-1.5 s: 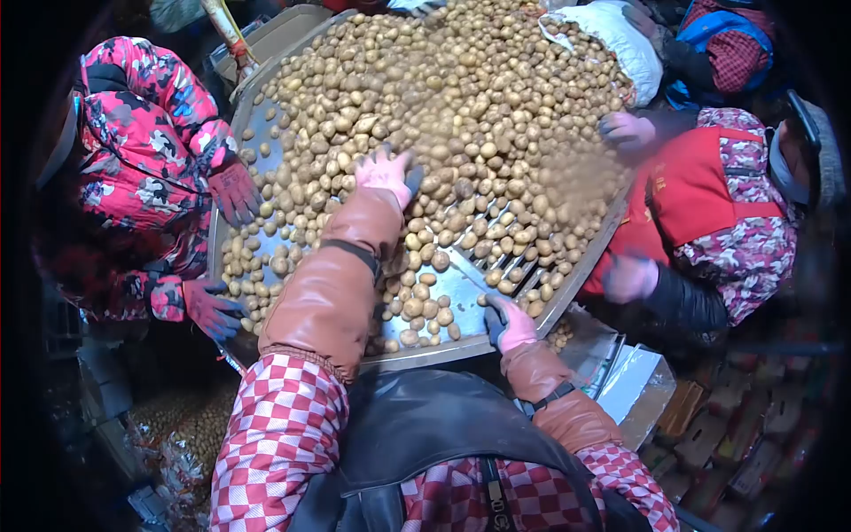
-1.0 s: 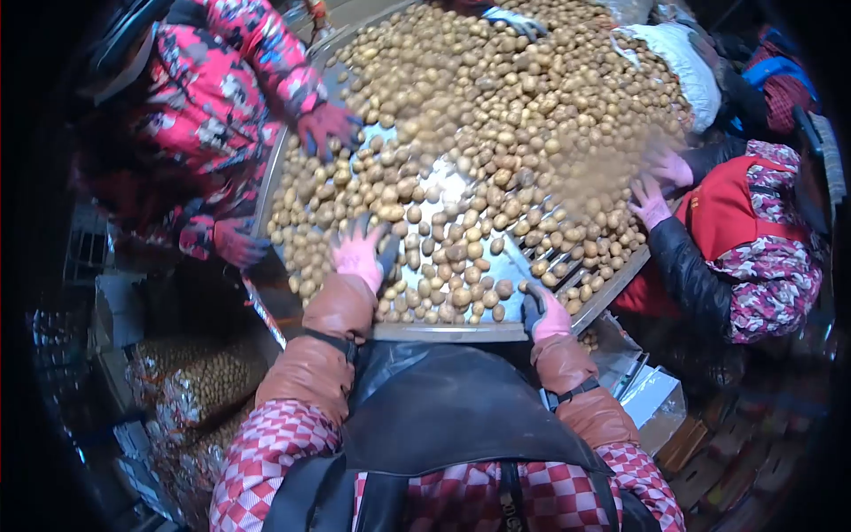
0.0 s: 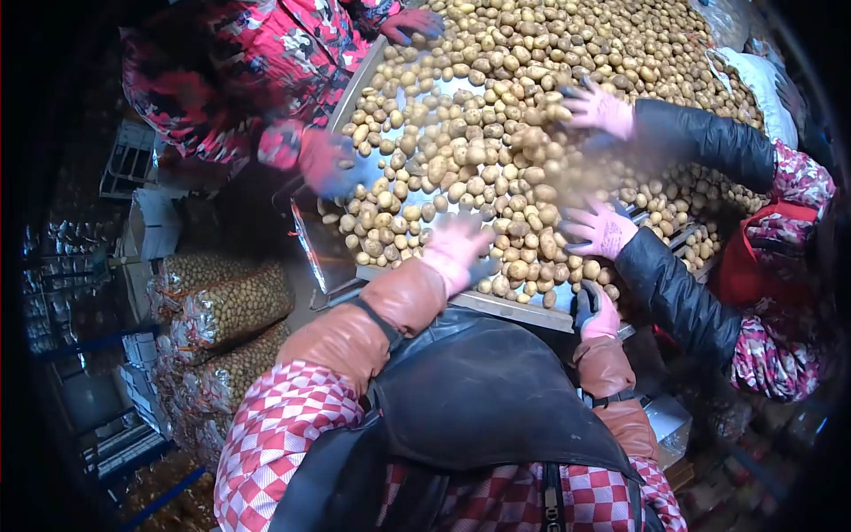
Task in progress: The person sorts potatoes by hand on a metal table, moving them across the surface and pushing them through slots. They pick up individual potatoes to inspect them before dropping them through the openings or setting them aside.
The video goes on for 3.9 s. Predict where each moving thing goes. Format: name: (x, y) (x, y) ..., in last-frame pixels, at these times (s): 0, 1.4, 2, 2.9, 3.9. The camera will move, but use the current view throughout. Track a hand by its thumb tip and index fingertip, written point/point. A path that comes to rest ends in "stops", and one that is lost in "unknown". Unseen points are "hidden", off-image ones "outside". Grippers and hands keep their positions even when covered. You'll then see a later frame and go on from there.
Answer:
loose small yellow-brown potatoes: (452, 206) (459, 226) (465, 213) (499, 191) (451, 205)
left hand: (474, 244)/(467, 219) (282, 292)/(282, 292) (461, 239)/(466, 217) (559, 212)/(568, 179) (423, 206)/(405, 177)
right hand: (584, 293)/(588, 282) (584, 290)/(588, 279) (585, 288)/(588, 279) (525, 256)/(529, 231) (598, 289)/(601, 280)

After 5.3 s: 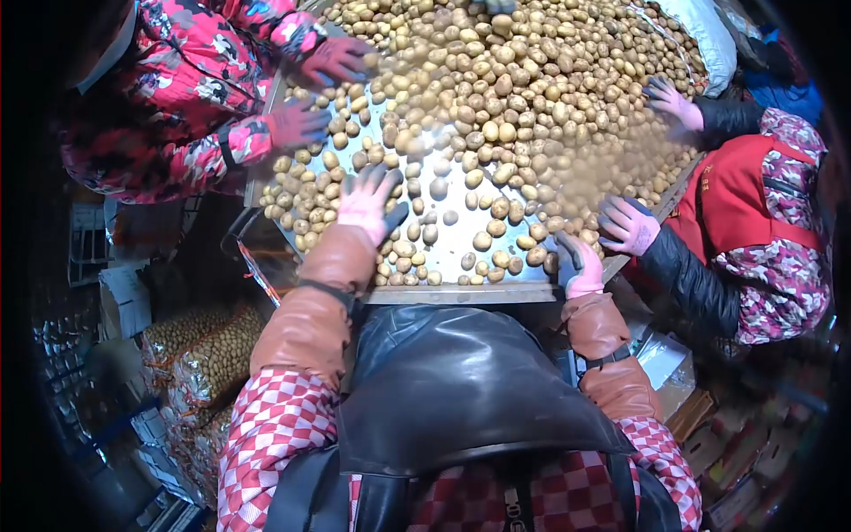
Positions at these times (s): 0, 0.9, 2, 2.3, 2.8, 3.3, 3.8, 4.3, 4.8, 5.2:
loose small yellow-brown potatoes: (399, 206) (432, 179) (394, 213) (387, 218) (404, 214) (416, 180) (406, 213) (396, 199) (412, 205) (425, 201)
left hand: (410, 209)/(405, 176) (450, 150)/(441, 123) (361, 256)/(338, 229) (349, 219)/(321, 205) (362, 219)/(358, 204) (464, 212)/(465, 180) (365, 236)/(356, 215) (440, 268)/(451, 235) (366, 208)/(353, 187) (430, 178)/(418, 149)
right hand: (558, 249)/(560, 236) (541, 154)/(562, 132) (494, 239)/(512, 202) (449, 257)/(441, 224) (541, 249)/(547, 226) (466, 267)/(455, 247) (557, 205)/(564, 183) (453, 209)/(454, 172) (493, 251)/(506, 207) (493, 248)/(486, 223)

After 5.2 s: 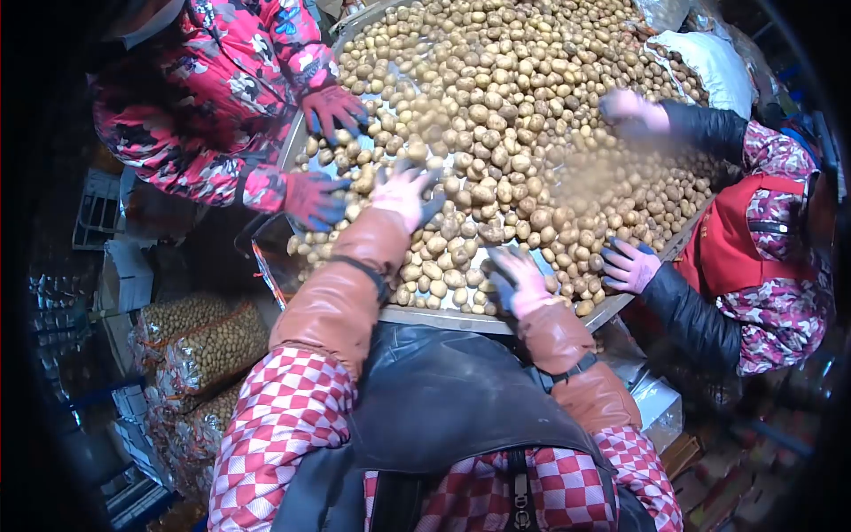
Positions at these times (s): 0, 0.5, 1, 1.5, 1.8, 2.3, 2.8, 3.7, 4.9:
loose small yellow-brown potatoes: (439, 226) (430, 231) (422, 242) (409, 219) (420, 244) (407, 223) (408, 252) (397, 236) (465, 230)
left hand: (448, 204)/(439, 175) (444, 272)/(447, 245) (394, 250)/(386, 224) (474, 249)/(484, 217) (420, 229)/(401, 208) (493, 246)/(493, 222) (423, 214)/(411, 190) (378, 233)/(368, 216) (478, 226)/(473, 197)
right hand: (499, 277)/(495, 253) (534, 226)/(556, 201) (528, 272)/(528, 252) (472, 263)/(475, 226) (539, 271)/(541, 249) (546, 295)/(553, 274) (549, 293)/(553, 274) (558, 281)/(567, 257) (551, 283)/(552, 264)

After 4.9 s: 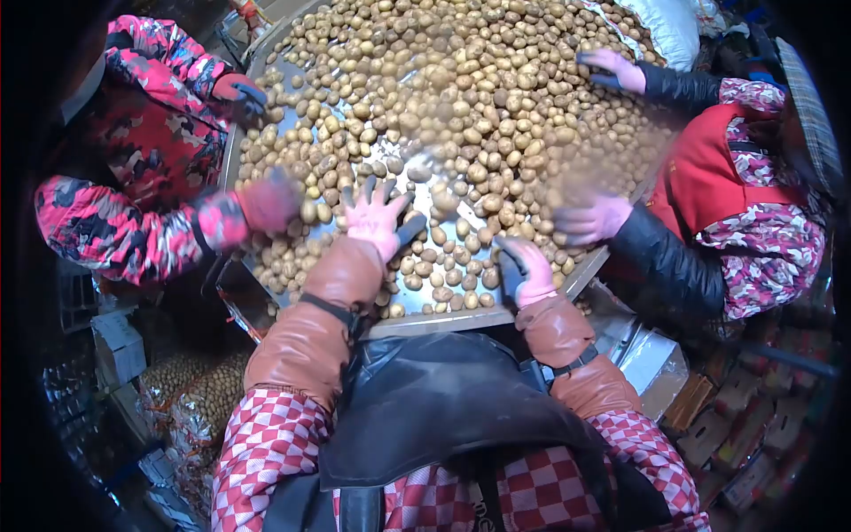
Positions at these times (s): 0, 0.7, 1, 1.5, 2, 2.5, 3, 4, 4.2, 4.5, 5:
loose small yellow-brown potatoes: (406, 226) (356, 247) (368, 244) (360, 247) (361, 252) (349, 183) (348, 255) (329, 254) (340, 237) (341, 222) (357, 214)
left hand: (419, 219)/(408, 192) (355, 255)/(329, 231) (390, 259)/(378, 228) (406, 250)/(410, 236) (342, 227)/(328, 208) (422, 152)/(411, 126) (336, 247)/(323, 233) (376, 292)/(383, 265) (364, 278)/(360, 248) (327, 276)/(313, 256) (452, 260)/(457, 238)
right hand: (506, 259)/(501, 239) (421, 262)/(411, 237) (496, 249)/(492, 231) (521, 258)/(520, 240) (522, 258)/(521, 240) (524, 263)/(520, 242) (520, 259)/(520, 244) (432, 277)/(429, 231) (419, 235)/(410, 204) (536, 144)/(557, 128) (425, 189)/(432, 149)

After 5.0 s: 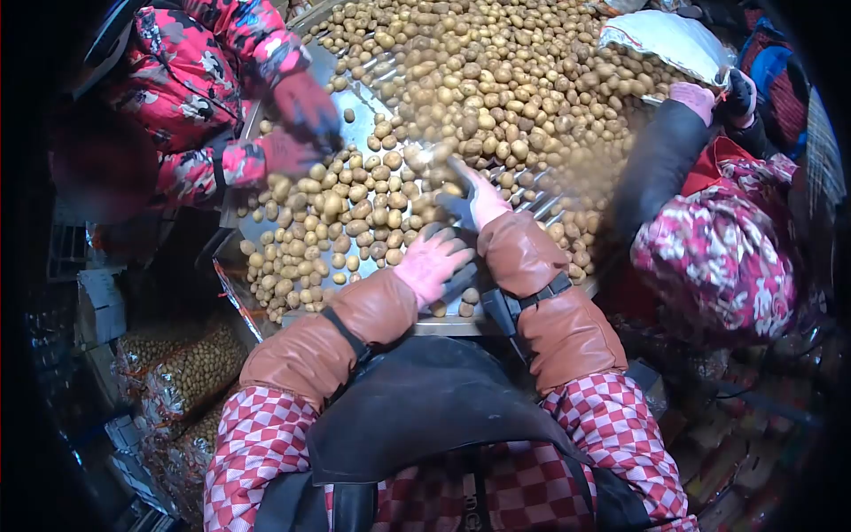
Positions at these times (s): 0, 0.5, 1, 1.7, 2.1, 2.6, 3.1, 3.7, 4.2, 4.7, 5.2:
loose small yellow-brown potatoes: (372, 213) (360, 215) (338, 226) (350, 223) (339, 234) (344, 243) (320, 230) (358, 198) (323, 235) (336, 227) (367, 197)
left hand: (461, 273)/(470, 251) (368, 206)/(359, 181) (385, 248)/(375, 232) (329, 205)/(309, 190) (352, 244)/(331, 223) (426, 296)/(427, 261) (335, 244)/(320, 225) (432, 207)/(423, 178) (309, 258)/(295, 237) (361, 257)/(348, 228) (443, 195)/(441, 165)
right hand: (445, 198)/(458, 158) (536, 263)/(543, 240) (522, 282)/(534, 261) (522, 283)/(533, 263) (525, 280)/(534, 264) (526, 280)/(534, 262) (526, 281)/(534, 262) (524, 283)/(534, 264) (526, 280)/(536, 263) (477, 287)/(500, 238) (426, 267)/(425, 231)

